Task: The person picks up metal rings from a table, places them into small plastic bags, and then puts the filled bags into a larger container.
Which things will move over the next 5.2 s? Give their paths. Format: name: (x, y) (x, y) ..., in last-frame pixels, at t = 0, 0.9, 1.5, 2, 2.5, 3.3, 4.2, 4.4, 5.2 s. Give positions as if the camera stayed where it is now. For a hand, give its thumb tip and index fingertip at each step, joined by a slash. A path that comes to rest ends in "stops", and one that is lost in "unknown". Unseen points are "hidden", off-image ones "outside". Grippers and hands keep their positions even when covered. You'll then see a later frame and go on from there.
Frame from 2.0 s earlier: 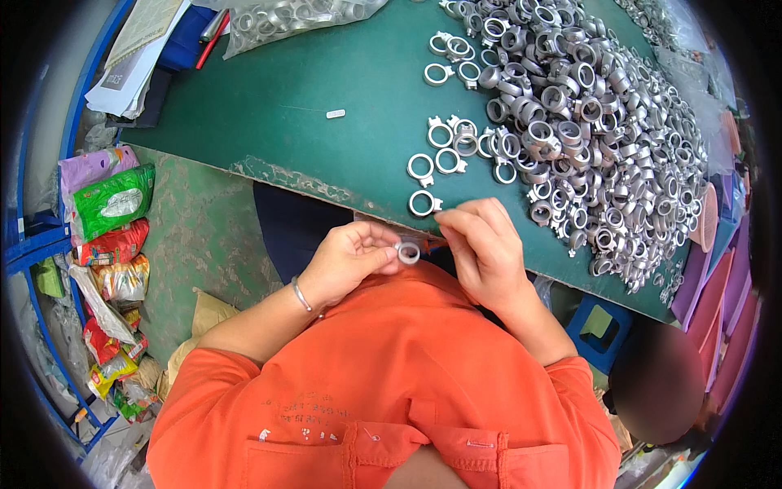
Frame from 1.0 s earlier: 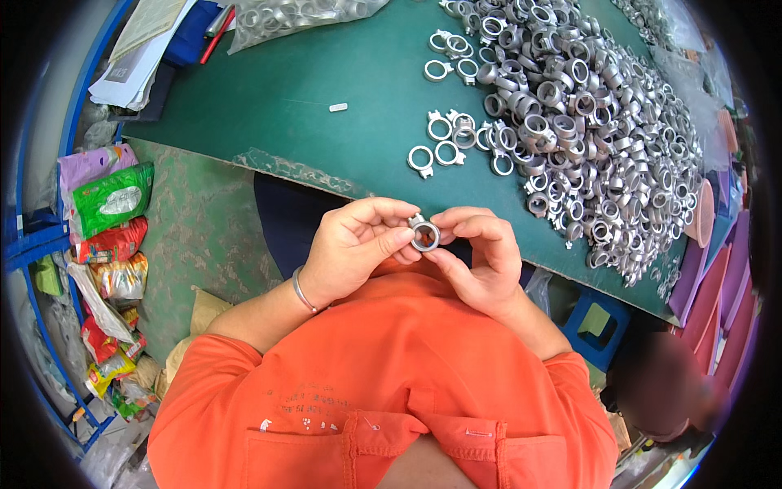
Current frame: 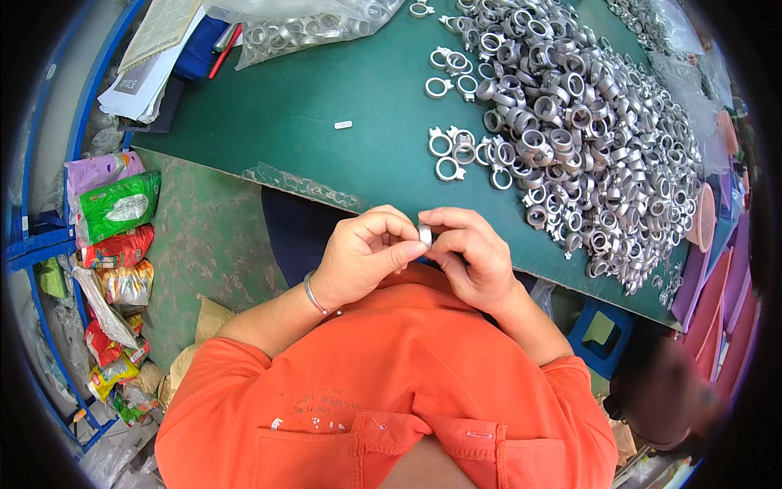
silver metal ring: (447, 169) (447, 169) (437, 205) (431, 237) (396, 260) hidden hidden hidden hidden
silver metal ring: (464, 153) (464, 153) (464, 153) (464, 153) (464, 153) (429, 220) (428, 218) (387, 248) hidden
silver metal ring: (463, 139) (463, 139) (463, 139) (463, 139) (463, 139) (463, 139) (463, 139) (463, 139) (439, 211)
left hand: (415, 244)/(418, 239) (408, 258)/(412, 239) (402, 253)/(410, 247) (410, 243)/(418, 239) (397, 261)/(406, 248) (415, 231)/(423, 227) (410, 216)/(422, 209) (388, 226)/(413, 241) (411, 210)/(422, 190)
right hand: (432, 247)/(436, 237) (417, 268)/(426, 251) (439, 220)/(454, 217) (439, 250)/(455, 237) (445, 218)/(447, 212) (434, 238)/(437, 230) (442, 241)/(445, 237) (445, 240)/(439, 235) (441, 229)/(462, 212)

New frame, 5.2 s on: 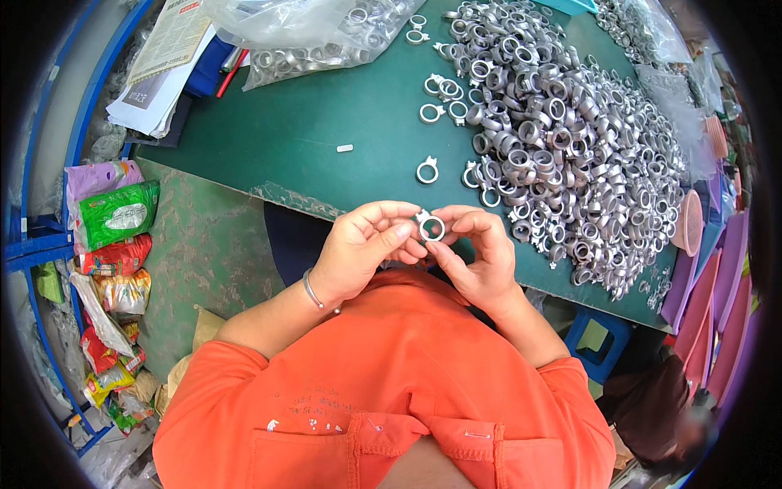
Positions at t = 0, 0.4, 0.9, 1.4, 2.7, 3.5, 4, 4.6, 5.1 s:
silver metal ring: (431, 227) (385, 140) hidden hidden hidden hidden hidden hidden hidden
silver metal ring: (428, 172) (428, 172) (428, 172) (420, 221) (425, 218) (359, 206) (374, 179) (374, 186) hidden
silver metal ring: (430, 112) (430, 112) (430, 112) (430, 112) (430, 112) (417, 151) (429, 188) hidden hidden
silver metal ring: (458, 110) (458, 110) (458, 110) (458, 110) (458, 110) (458, 110) (458, 110) (458, 110) (442, 111)
left hand: (406, 227)/(416, 209) (369, 134)/(367, 119) (339, 105)/(349, 93) (402, 209)/(410, 199) (408, 223)/(420, 210) (382, 201)/(389, 194) (394, 176)/(395, 168) stops
right hand: (433, 244)/(452, 228) (446, 244)/(465, 226) (452, 204)/(455, 194) (424, 235)/(436, 225) (433, 232)/(438, 221) (417, 166)/(430, 163) (440, 204)/(454, 174) (448, 85)/(455, 82) (424, 135)/(434, 97)

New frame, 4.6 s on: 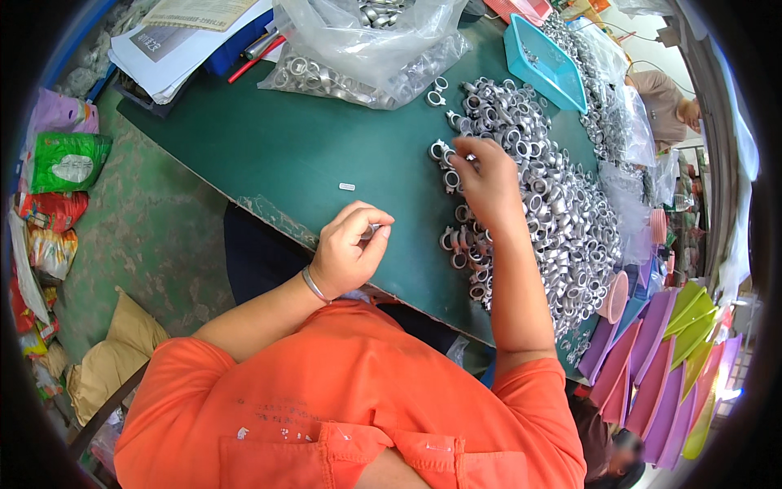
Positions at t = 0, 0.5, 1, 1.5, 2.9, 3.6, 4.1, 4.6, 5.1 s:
silver metal ring: (452, 180) (447, 181) (485, 184) hidden hidden hidden hidden hidden hidden
silver metal ring: (434, 98) (434, 98) (434, 98) (434, 98) (430, 127) (450, 272) (449, 292) (338, 283) hidden
silver metal ring: hidden hidden hidden hidden hidden hidden hidden (475, 274) (467, 294)
left hand: (384, 227)/(388, 221) (384, 228)/(388, 223) (383, 230)/(387, 225) (385, 230)/(389, 225) (423, 130)/(421, 124) (435, 278)/(433, 274) (402, 249)/(420, 286) (334, 265)/(343, 270) (363, 290)/(364, 281)
right hand: (453, 156)/(458, 154) (426, 197)/(445, 167) (497, 163)/(471, 182) (428, 166)/(444, 160) (459, 309)/(451, 304) (426, 281)/(446, 259) (455, 294)/(425, 283) (470, 274)/(482, 266) (462, 308)/(479, 301)

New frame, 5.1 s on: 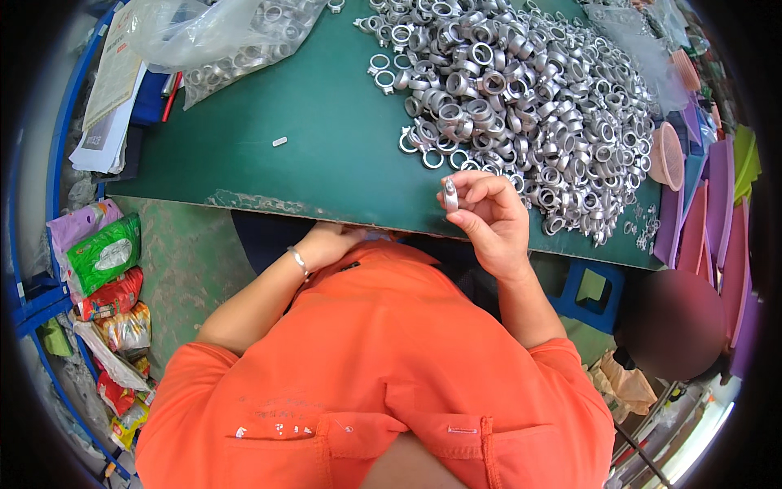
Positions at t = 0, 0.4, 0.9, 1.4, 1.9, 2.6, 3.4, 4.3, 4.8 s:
silver metal ring: (450, 196) (420, 219) (384, 200) (383, 207) (382, 212) (374, 214) (373, 211) (373, 215) (376, 217)
silver metal ring: (470, 167) (470, 167) (470, 170) (462, 178) (446, 194) (454, 189) (464, 182) hidden hidden
silver metal ring: (458, 159) (458, 159) (458, 159) (458, 159) (458, 159) (447, 165) (433, 173) (465, 156) (482, 148)
silver metal ring: hidden hidden hidden hidden hidden hidden hidden (467, 131) (445, 126)
left hand: (369, 231)/(371, 222) (401, 244)/(405, 209) (379, 179)/(385, 198) (375, 182)/(380, 193) (373, 186)/(380, 196) (367, 191)/(373, 202) stops
right hand: (451, 215)/(469, 200) (441, 209)/(424, 198) (474, 183)/(476, 174) (455, 187)/(462, 168) (452, 197)/(450, 182) (437, 144)/(458, 145) (437, 191)/(448, 167) (473, 133)/(480, 126) (450, 134)/(457, 119)

